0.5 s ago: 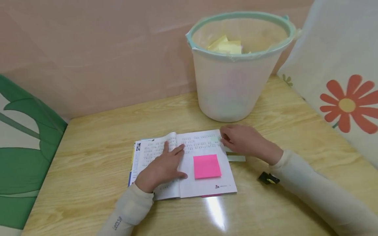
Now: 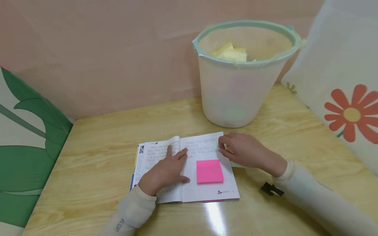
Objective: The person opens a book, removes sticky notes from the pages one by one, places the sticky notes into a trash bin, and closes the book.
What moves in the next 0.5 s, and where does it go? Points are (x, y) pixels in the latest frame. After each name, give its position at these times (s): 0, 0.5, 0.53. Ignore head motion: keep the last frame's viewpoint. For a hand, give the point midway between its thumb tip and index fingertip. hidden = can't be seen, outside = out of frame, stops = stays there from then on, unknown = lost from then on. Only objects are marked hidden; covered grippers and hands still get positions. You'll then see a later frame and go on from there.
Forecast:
pale green sticky tab: (217, 145) (214, 153) (214, 153)

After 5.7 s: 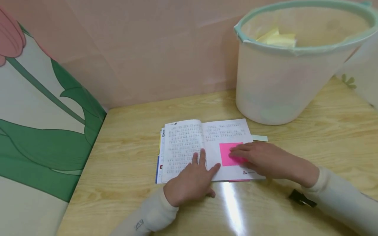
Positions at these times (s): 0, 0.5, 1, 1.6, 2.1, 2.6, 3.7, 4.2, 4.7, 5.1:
pink square sticky note: (232, 154) (231, 151) (230, 151) (231, 148) (231, 147) (232, 145) (236, 141) (237, 140) (238, 140) (240, 137)
left hand: (228, 180) (226, 169) (225, 168) (225, 169) (225, 169) (225, 168) (230, 168) stops
right hand: (247, 160) (247, 158) (250, 157) (247, 153) (248, 148) (251, 148) (258, 143) (260, 142) (261, 141) (264, 139)

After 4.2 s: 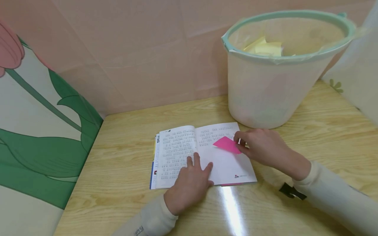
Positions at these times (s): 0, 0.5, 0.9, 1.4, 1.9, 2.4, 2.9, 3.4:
pink square sticky note: (227, 145) (228, 144) (230, 141) (231, 140) (232, 139) (234, 136) (238, 133) (238, 129)
right hand: (249, 146) (250, 145) (252, 143) (252, 141) (254, 140) (256, 138) (259, 136) (260, 134)

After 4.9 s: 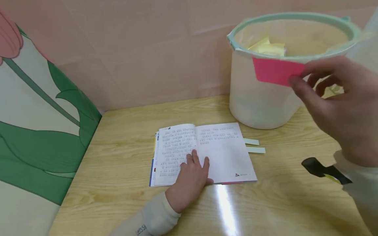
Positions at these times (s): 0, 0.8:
pink square sticky note: (279, 71) (304, 19)
right hand: (308, 76) (342, 16)

